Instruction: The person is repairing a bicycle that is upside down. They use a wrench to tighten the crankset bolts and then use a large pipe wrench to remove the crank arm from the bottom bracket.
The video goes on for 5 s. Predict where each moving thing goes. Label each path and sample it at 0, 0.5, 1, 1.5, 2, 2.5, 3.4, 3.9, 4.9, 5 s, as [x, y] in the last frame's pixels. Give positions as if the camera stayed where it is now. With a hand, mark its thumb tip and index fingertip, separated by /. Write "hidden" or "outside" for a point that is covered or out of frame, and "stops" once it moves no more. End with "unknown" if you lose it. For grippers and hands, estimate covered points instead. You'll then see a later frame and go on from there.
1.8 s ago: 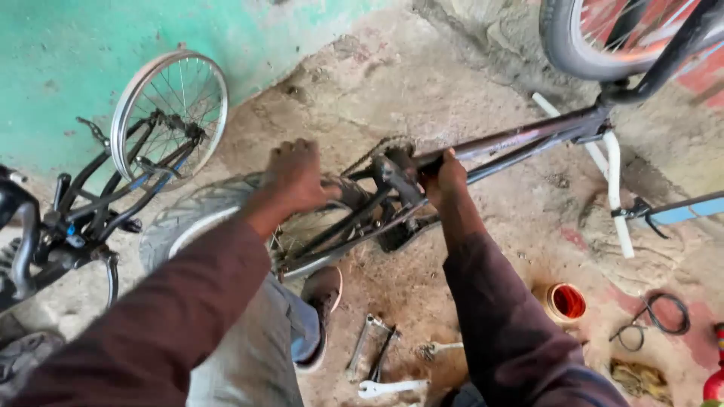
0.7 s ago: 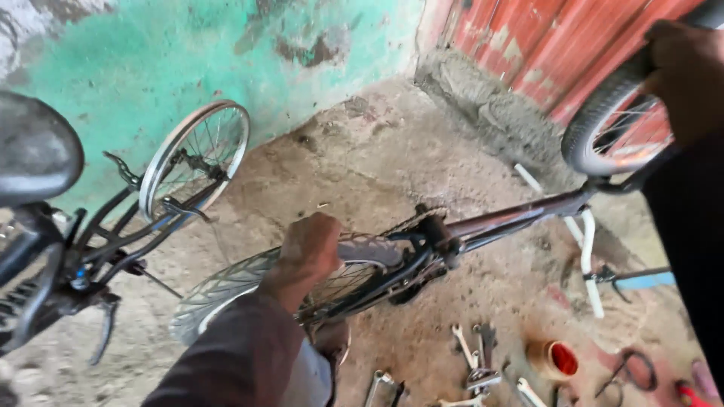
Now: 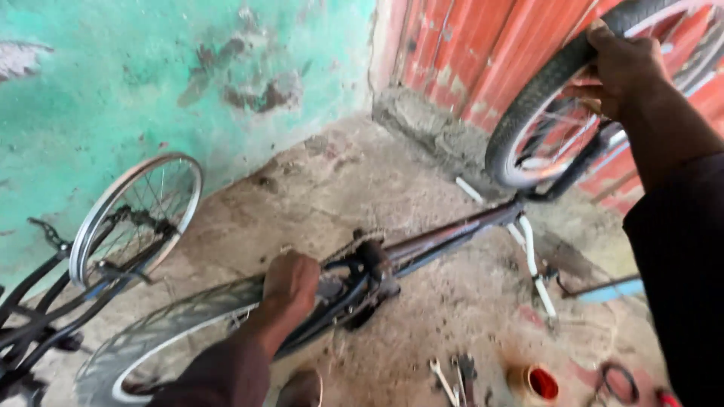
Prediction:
dark BMX bicycle with white handlebars: [377, 262] [379, 248] [375, 270] [373, 255] [370, 249] [371, 246] [375, 247] [382, 251] [373, 244] [377, 247]
left hand: [305, 276]/[304, 278] [358, 289]/[349, 268] [360, 313]/[352, 292] [341, 305]/[323, 291] [336, 302]/[323, 294] [334, 308]/[326, 295] [338, 305]/[325, 296] [398, 325]/[393, 336] [390, 308]/[369, 273] [395, 296]/[373, 273]
right hand: [598, 26]/[612, 38] [438, 305]/[435, 296] [433, 351]/[438, 324] [393, 298]/[415, 260] [355, 250]/[356, 258] [335, 272]/[335, 266] [320, 287]/[323, 289] [481, 328]/[477, 311] [467, 384]/[473, 377] [472, 356]/[477, 348]

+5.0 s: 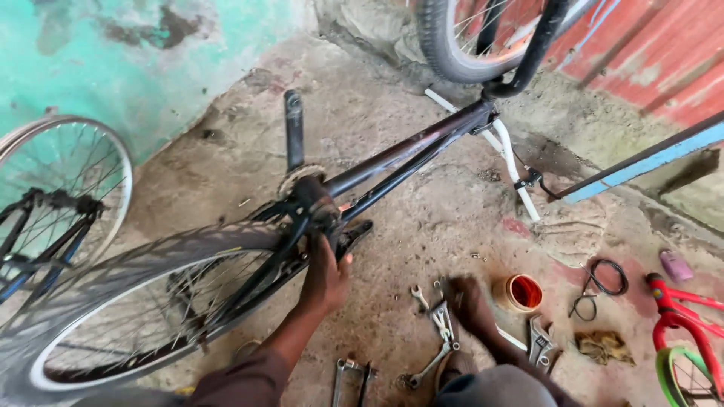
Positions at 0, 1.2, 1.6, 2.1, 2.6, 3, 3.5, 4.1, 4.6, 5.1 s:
dark BMX bicycle with white handlebars: [317, 200] [320, 198] [318, 202] [328, 194] [295, 209] [301, 206] [320, 196] [310, 202] stops
folding hex key set: [443, 329] [413, 295] [417, 293] [413, 294] [400, 294] [392, 294] [386, 290] [382, 274] [366, 265] [354, 309]
left hand: [347, 251]/[320, 230] [331, 281]/[302, 260] [328, 277]/[306, 264] [289, 274]/[295, 271] [363, 253]/[339, 214] [383, 272]/[355, 225] [385, 266]/[363, 246] [371, 229]/[377, 243] [327, 240]/[334, 253] [326, 234]/[338, 239]
right hand: [446, 294]/[451, 285] [424, 213]/[410, 210] [428, 208]/[411, 206] [428, 212]/[411, 210] [421, 210]/[409, 209] [412, 212]/[407, 209] [410, 214]/[400, 208] [384, 230]/[388, 214] [350, 255]/[361, 253] [352, 258]/[345, 262]

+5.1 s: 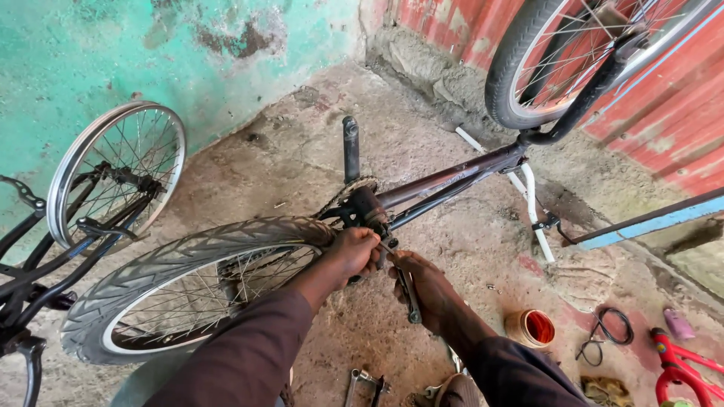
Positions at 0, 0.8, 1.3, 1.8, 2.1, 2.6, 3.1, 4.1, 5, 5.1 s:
folding hex key set: [408, 293] [397, 287] [393, 275] [398, 277] [402, 284] [409, 281] [409, 275] [402, 269] [422, 296] [420, 293]
left hand: [371, 236]/[379, 242] [385, 217]/[390, 251] [387, 240]/[367, 241] [343, 258]/[352, 243] [356, 290]/[343, 251] [343, 258]/[339, 238] [334, 266]/[325, 245] [328, 265]/[323, 263] stops
right hand: [400, 255]/[392, 259] [406, 253]/[405, 260] [402, 247]/[397, 250] [402, 251]/[393, 260] [398, 255]/[390, 262] [405, 252]/[396, 256] [405, 252]/[401, 256] [384, 266]/[389, 272] [410, 267]/[401, 288] [402, 269]/[393, 290]

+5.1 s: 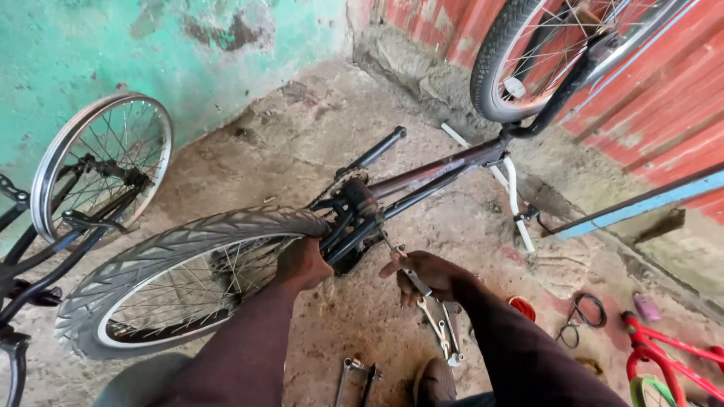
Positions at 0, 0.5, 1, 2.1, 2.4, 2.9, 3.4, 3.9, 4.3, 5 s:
folding hex key set: [413, 278] [411, 273] [394, 258] [407, 285] [396, 260] [404, 280] [401, 279] [413, 281] [398, 260] [404, 290]
right hand: [395, 256]/[387, 277] [402, 246]/[394, 267] [387, 266]/[401, 271] [390, 254]/[375, 264] [386, 271]/[400, 272] [400, 262]/[385, 271] [409, 247]/[380, 260] [400, 253]/[393, 262] [384, 269]/[401, 268] [392, 257]/[386, 274]

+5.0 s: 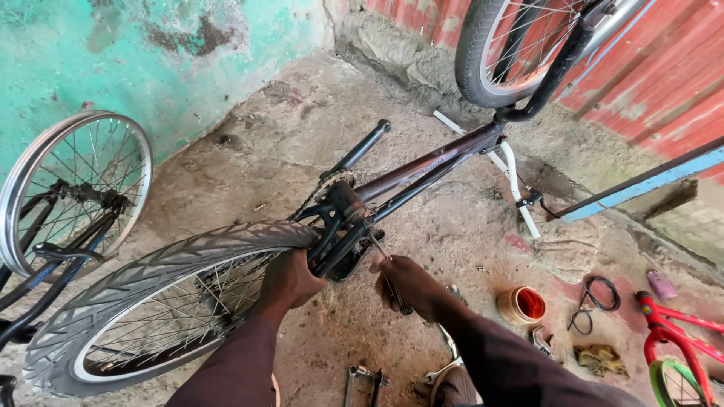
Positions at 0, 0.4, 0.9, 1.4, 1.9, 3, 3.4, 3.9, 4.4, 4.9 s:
folding hex key set: [397, 291] [395, 264] [391, 262] [391, 269] [400, 286] [389, 284] [372, 284] [352, 284] [369, 287] [367, 285]
right hand: [382, 257]/[377, 275] [378, 271]/[394, 262] [386, 283]/[403, 264] [379, 273]/[382, 277] [390, 254]/[385, 264] [387, 248]/[369, 260] [388, 262]/[394, 259] [376, 224]/[358, 239] stops

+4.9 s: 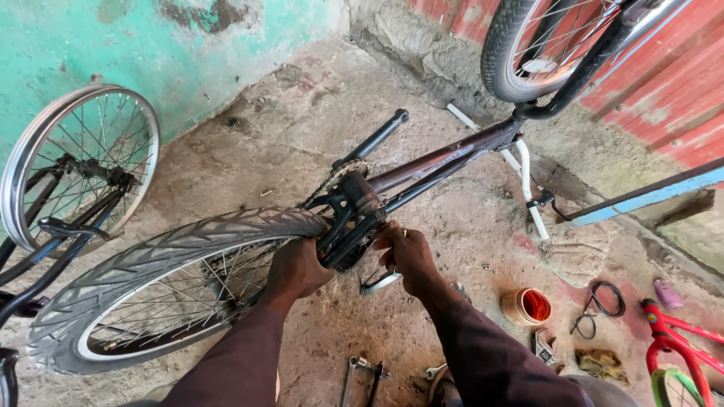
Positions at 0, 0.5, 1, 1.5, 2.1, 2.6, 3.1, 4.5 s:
folding hex key set: [382, 283] [380, 281] [389, 280] [383, 285] [381, 279] [374, 278] [376, 279] [348, 303]
right hand: [391, 221]/[378, 235] [382, 225]/[378, 234] [389, 220]/[384, 235] [396, 218]/[374, 234] [385, 222]/[383, 232] [391, 223]/[387, 235] [380, 225]/[388, 230] [341, 238]/[344, 256]

